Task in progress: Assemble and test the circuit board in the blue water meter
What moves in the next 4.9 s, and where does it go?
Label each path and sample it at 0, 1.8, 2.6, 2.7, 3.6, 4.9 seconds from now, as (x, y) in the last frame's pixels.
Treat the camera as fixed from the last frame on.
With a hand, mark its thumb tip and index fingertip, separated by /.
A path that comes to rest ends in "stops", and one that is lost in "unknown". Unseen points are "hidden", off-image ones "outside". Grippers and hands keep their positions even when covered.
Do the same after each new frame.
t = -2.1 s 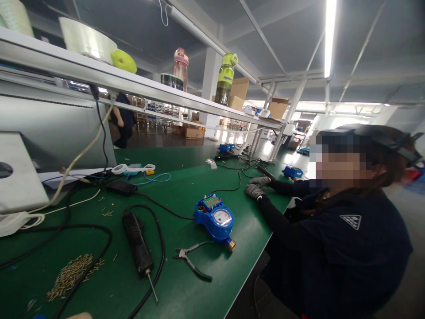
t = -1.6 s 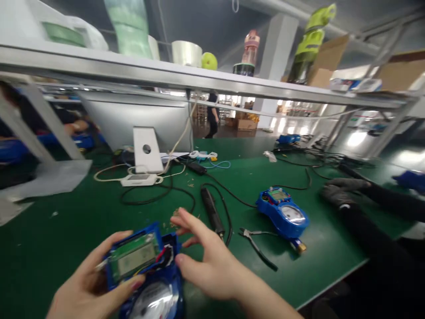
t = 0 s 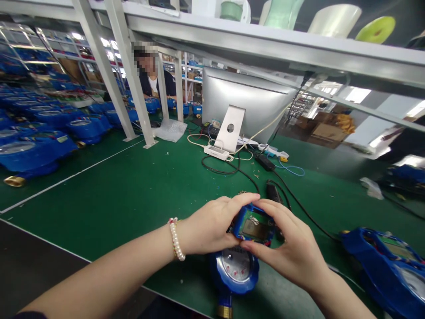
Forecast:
LCD circuit board in blue tray: (256, 227) (249, 225) (251, 230) (253, 233) (255, 221) (252, 219)
left hand: (247, 244)/(258, 197) (242, 230)/(234, 218) (236, 222)/(232, 220) (233, 224)/(232, 222) (227, 221)/(240, 209) (236, 233)/(236, 229)
right hand: (246, 239)/(254, 205) (244, 242)/(261, 212) (244, 246)/(263, 217) (245, 247)/(264, 217) (250, 235)/(256, 207) (245, 231)/(248, 206)

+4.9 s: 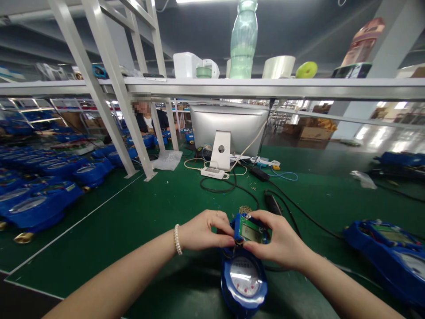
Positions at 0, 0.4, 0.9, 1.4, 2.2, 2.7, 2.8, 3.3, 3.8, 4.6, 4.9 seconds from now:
left hand: (238, 246)/(238, 243) (237, 247)/(232, 244) (239, 247)/(233, 245) (240, 247)/(240, 248) (237, 242)/(235, 239) (241, 242)/(235, 242) (241, 243)/(233, 242) (242, 241)/(232, 242) (240, 239)/(234, 240) stops
right hand: (246, 243)/(245, 219) (245, 241)/(243, 218) (245, 241)/(245, 222) (245, 238)/(246, 220) (243, 235)/(245, 221) (242, 235)/(245, 222) (243, 235)/(245, 222) (242, 235)/(244, 223) (243, 235)/(244, 227) (240, 233)/(239, 216) (239, 235)/(240, 215)

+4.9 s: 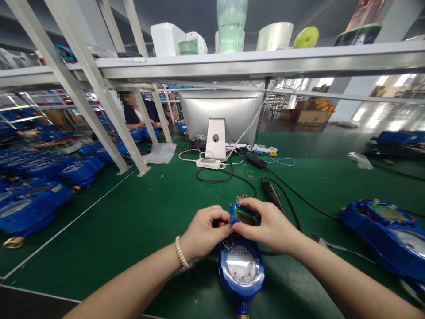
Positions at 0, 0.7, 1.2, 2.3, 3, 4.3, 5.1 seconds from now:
left hand: (237, 227)/(230, 231) (232, 223)/(227, 226) (223, 244)/(228, 233) (240, 235)/(228, 222) (241, 227)/(227, 230) (226, 222)/(225, 210) (221, 227)/(222, 223)

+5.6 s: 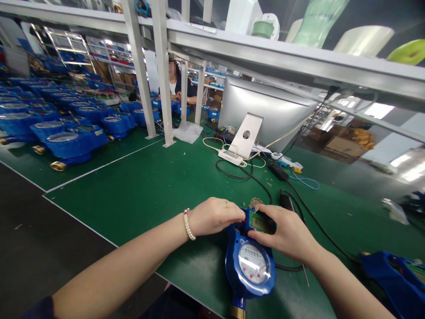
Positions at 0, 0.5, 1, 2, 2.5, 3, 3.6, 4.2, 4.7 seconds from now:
LCD circuit board in blue tray: (261, 222) (259, 221) (257, 223) (262, 230) (261, 231) (259, 229) (261, 232) (261, 231) (258, 230)
blue water meter body: (251, 257) (251, 257) (251, 257) (255, 267) (254, 267) (251, 268) (247, 265) stops
left hand: (240, 220)/(242, 222) (240, 215)/(241, 217) (239, 218)/(239, 220) (241, 222)/(244, 225) (240, 223)/(244, 225) (254, 238)/(254, 215) (250, 235)/(253, 219) (249, 235)/(250, 217) (258, 246)/(258, 216)
right hand: (251, 231)/(254, 208) (250, 230)/(253, 209) (249, 232)/(252, 212) (256, 238)/(256, 216) (254, 244)/(256, 215) (267, 232)/(255, 210) (285, 237)/(274, 220) (276, 240)/(271, 221) (274, 241)/(269, 221)

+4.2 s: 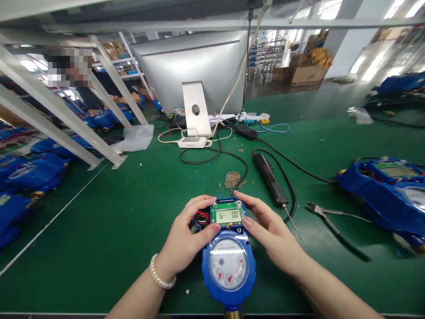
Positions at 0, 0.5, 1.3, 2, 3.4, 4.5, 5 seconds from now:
left hand: (217, 224)/(214, 203) (228, 232)/(223, 197) (222, 227)/(217, 197) (224, 228)/(219, 195) stops
right hand: (243, 217)/(237, 195) (241, 219)/(235, 197) (248, 225)/(241, 197) (252, 226)/(237, 222) (241, 225)/(237, 194) (233, 225)/(237, 194) (234, 227)/(237, 193)

